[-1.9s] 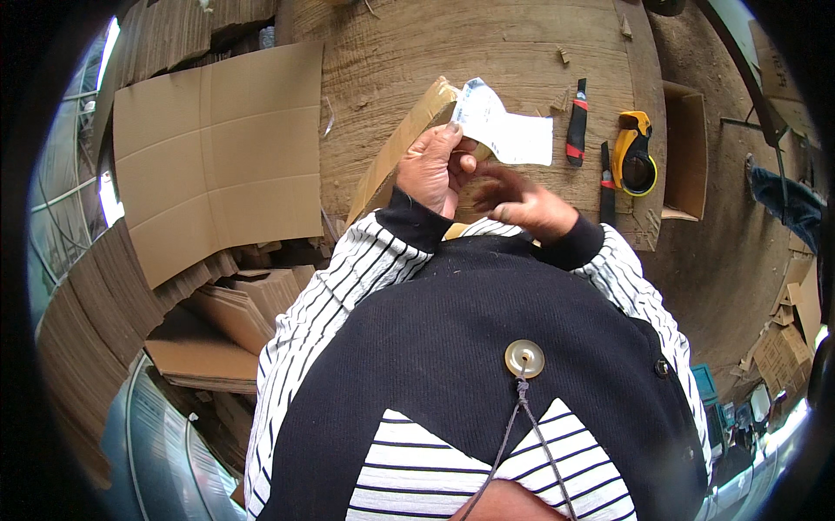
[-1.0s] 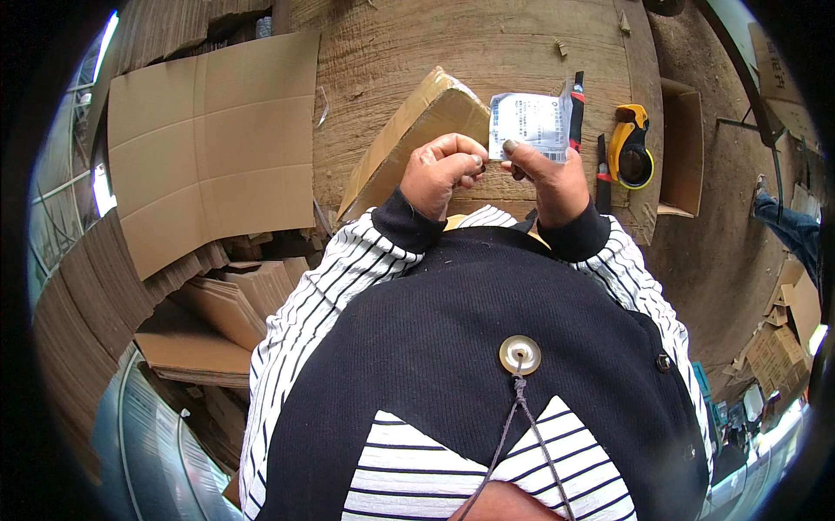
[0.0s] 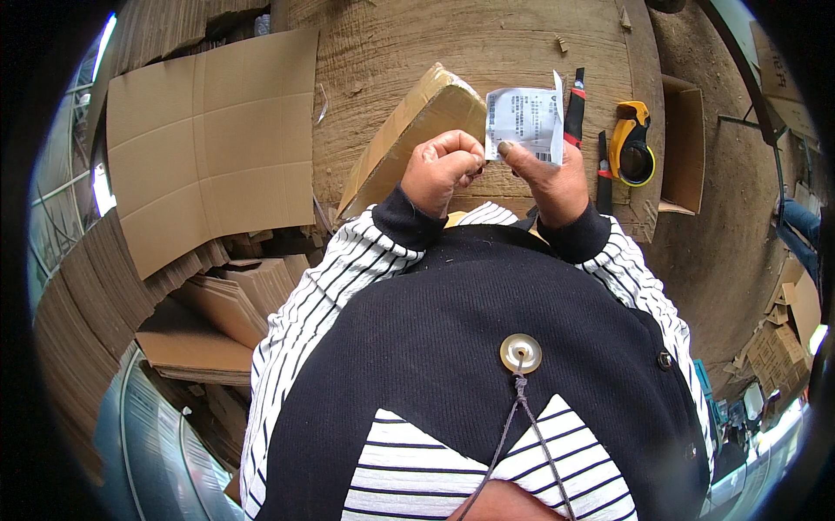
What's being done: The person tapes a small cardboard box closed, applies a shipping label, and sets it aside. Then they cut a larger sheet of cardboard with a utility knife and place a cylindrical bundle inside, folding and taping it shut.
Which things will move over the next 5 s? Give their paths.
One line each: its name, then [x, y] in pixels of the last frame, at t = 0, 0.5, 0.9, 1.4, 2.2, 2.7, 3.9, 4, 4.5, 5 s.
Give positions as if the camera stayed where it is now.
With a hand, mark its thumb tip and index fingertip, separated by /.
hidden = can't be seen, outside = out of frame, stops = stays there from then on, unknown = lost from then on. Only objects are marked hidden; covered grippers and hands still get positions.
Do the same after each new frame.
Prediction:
printed shipping label: [523, 124] [521, 124] [520, 124] [522, 123] [479, 129] [486, 143] [599, 152] [634, 171] [610, 157] [481, 153]
white label backing paper: hidden hidden hidden hidden hidden hidden [516, 113] [515, 100] [510, 95] [502, 95]
left hand: [476, 160]/[480, 158] [476, 160]/[480, 158] [476, 162]/[480, 160] [480, 158]/[483, 154] [465, 149]/[467, 141] [462, 157]/[464, 155] [470, 107]/[469, 102] [480, 78]/[478, 76] [562, 111]/[566, 122] [439, 148]/[439, 124]
right hand: [504, 148]/[502, 140] [501, 148]/[499, 139] [503, 148]/[499, 139] [505, 147]/[499, 139] [528, 133]/[547, 104] [517, 139]/[511, 140] [643, 191]/[642, 180] [658, 206]/[658, 196] [581, 186]/[593, 182] [509, 164]/[539, 134]

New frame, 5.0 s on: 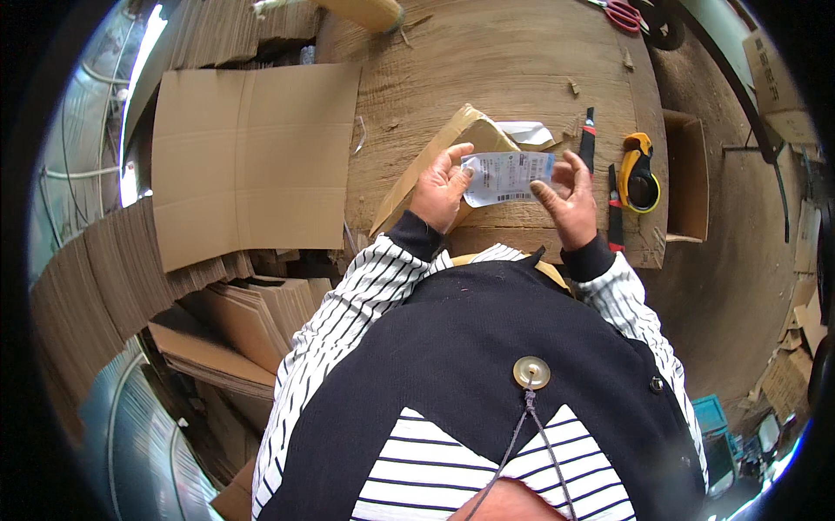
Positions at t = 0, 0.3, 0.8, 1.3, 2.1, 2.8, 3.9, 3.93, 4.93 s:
printed shipping label: [506, 177] [450, 187] [376, 191] [408, 144] [414, 159] [415, 168] [421, 160] stops
taped triangular cardboard box: [441, 156] [441, 156] [447, 166] [446, 182] [441, 178] [442, 179] [436, 179] [436, 179] [449, 166]
left hand: [471, 171]/[470, 152] [435, 183]/[437, 170] [379, 181]/[388, 179] [375, 181]/[374, 174] [431, 185]/[430, 172] [436, 206]/[424, 191] [461, 212]/[439, 181] [460, 212]/[439, 180] [480, 170]/[467, 142]
right hand: [531, 186]/[556, 161] [491, 186]/[497, 184] [430, 174]/[436, 167] [437, 131]/[451, 130] [447, 154]/[459, 143] [451, 154]/[451, 133] [460, 148]/[446, 122] [464, 145]/[448, 119] [473, 123]/[473, 110]

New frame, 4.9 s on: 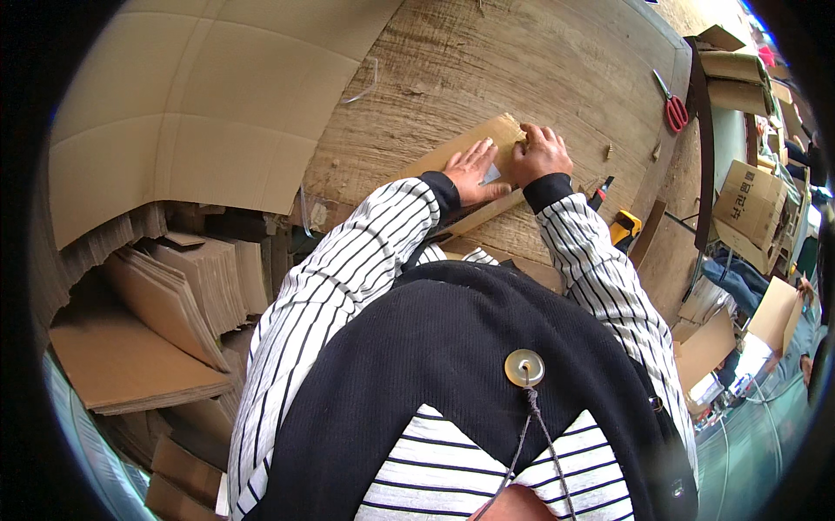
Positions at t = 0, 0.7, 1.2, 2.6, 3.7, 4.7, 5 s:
printed shipping label: [491, 173] [491, 173] [491, 173] [532, 222] hidden hidden hidden
taped triangular cardboard box: [470, 169] [459, 184] [458, 184] [521, 212] [561, 277] [477, 397] [480, 392]
left hand: [506, 193]/[490, 146] [480, 209]/[468, 167] [463, 219]/[457, 181] [496, 247]/[495, 194] [499, 189]/[505, 188] [517, 290]/[523, 292] [504, 324]/[506, 320]
right hand: [522, 143]/[525, 127] [527, 142]/[528, 121] [523, 134]/[524, 117] [551, 206]/[558, 192] [513, 274]/[529, 253] [489, 410]/[502, 418] [492, 408]/[501, 412]

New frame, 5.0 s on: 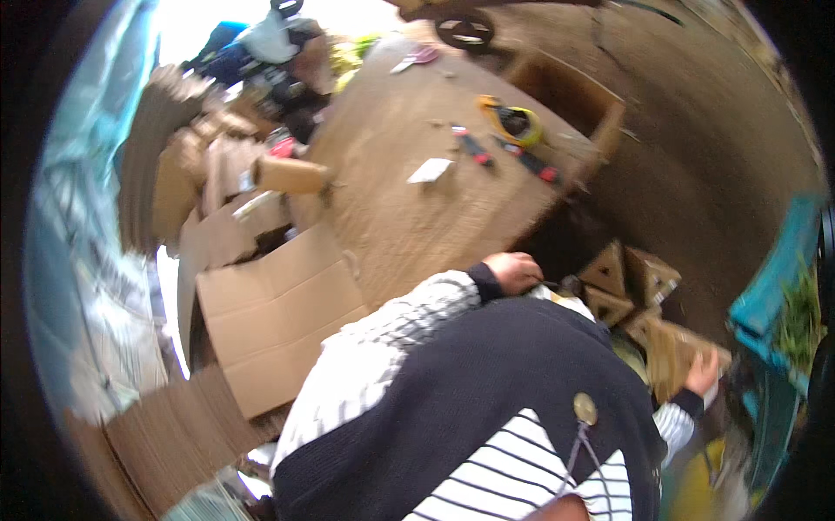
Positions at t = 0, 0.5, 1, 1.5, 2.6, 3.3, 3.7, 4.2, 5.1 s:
white label backing paper: [431, 171] [431, 171] [431, 171] [431, 171] [431, 171] [431, 171] [431, 171] [432, 192] [446, 158]
taped triangular cardboard box: [676, 354] [715, 313] [701, 309] [663, 312] hidden hidden hidden hidden hidden
large creased cardboard sheet: [277, 319] [277, 319] [277, 319] [277, 319] [277, 319] [300, 321] [344, 280] [364, 271] [376, 270]
left hand: [535, 282]/[539, 277] [522, 287]/[523, 280] [498, 302]/[500, 295] [487, 314]/[489, 309] [387, 340]/[386, 338] [375, 364]/[380, 361] [422, 337]/[432, 336] [442, 318]/[448, 322] [420, 274]/[404, 267]
right hand: [702, 354]/[717, 346] [747, 323]/[756, 317] [717, 308]/[728, 308] [658, 318]/[672, 315] [550, 273]/[552, 265] [417, 278]/[427, 261] [444, 256]/[448, 251] [444, 182]/[434, 175] [459, 149]/[461, 146]

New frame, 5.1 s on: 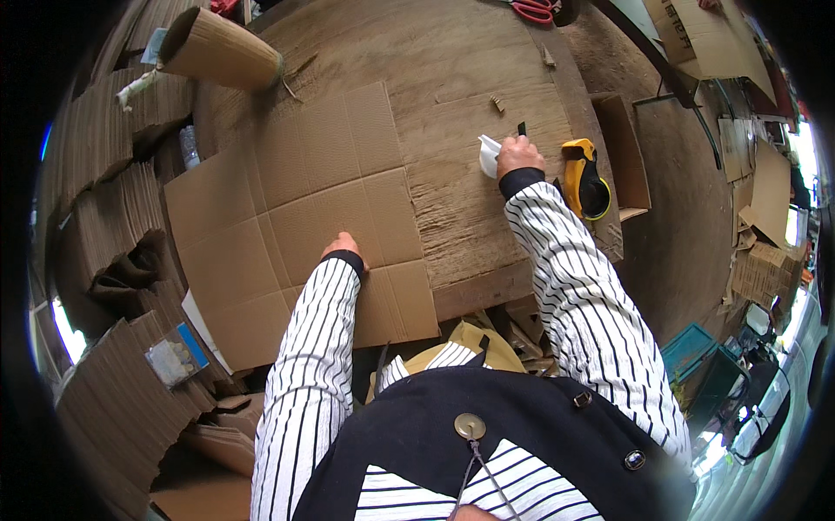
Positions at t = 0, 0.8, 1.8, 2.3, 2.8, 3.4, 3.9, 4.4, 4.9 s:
white label backing paper: [489, 156] [477, 99] [613, 135] hidden hidden hidden hidden hidden hidden
large creased cardboard sheet: [298, 228] [298, 228] [298, 228] [293, 239] [293, 237] [278, 248] [278, 248] [278, 248] [306, 243]
cylindrical cardboard-wrapped bundle: [222, 52] [222, 52] [222, 52] [222, 52] [222, 52] [222, 52] [239, 47] [326, 200] [333, 217]
folded paper shipping label: [155, 46] [155, 46] [155, 46] [155, 46] [155, 46] [155, 46] [183, 31] [216, 196] hidden
left hand: [365, 269]/[342, 245] [365, 276]/[338, 253] [363, 275]/[346, 258] [361, 244]/[354, 246] [380, 257]/[360, 245] [282, 175]/[276, 173] [226, 46]/[220, 41] [229, 226]/[234, 235] [265, 261]/[265, 262]
right hand: [505, 152]/[510, 151] [497, 98]/[499, 95] [621, 118]/[636, 111] [430, 276]/[443, 262] [443, 251]/[450, 255] [446, 278]/[452, 275] [442, 271]/[447, 267] [444, 198]/[416, 198] [429, 279]/[437, 279]

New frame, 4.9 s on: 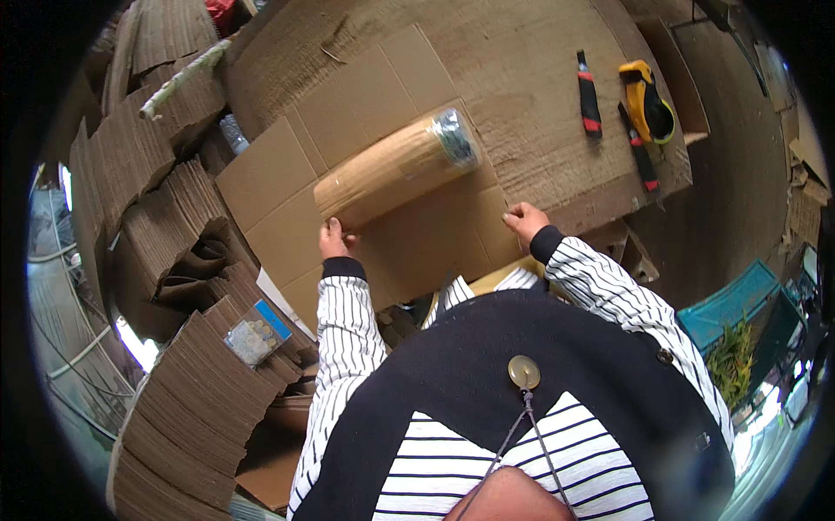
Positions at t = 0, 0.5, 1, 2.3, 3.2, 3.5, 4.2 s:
large creased cardboard sheet: [372, 195] [377, 189] [418, 188] [406, 179] stops
cylindrical cardboard-wrapped bundle: [395, 167] [410, 160] [457, 145] [490, 121] [433, 148] stops
folded paper shipping label: hidden hidden hidden hidden [386, 189] [398, 177] [322, 150]
left hand: [332, 221]/[333, 222] [409, 195]/[391, 134] [462, 180]/[438, 119] [484, 159]/[473, 91] [374, 188]/[375, 185] [388, 188]/[391, 191] [322, 170]/[314, 172]
right hand: [502, 215]/[509, 215] [506, 255]/[509, 259] [558, 242]/[563, 238] [512, 150]/[504, 137] [543, 177]/[539, 168] [573, 149]/[570, 142] [555, 170]/[552, 163]

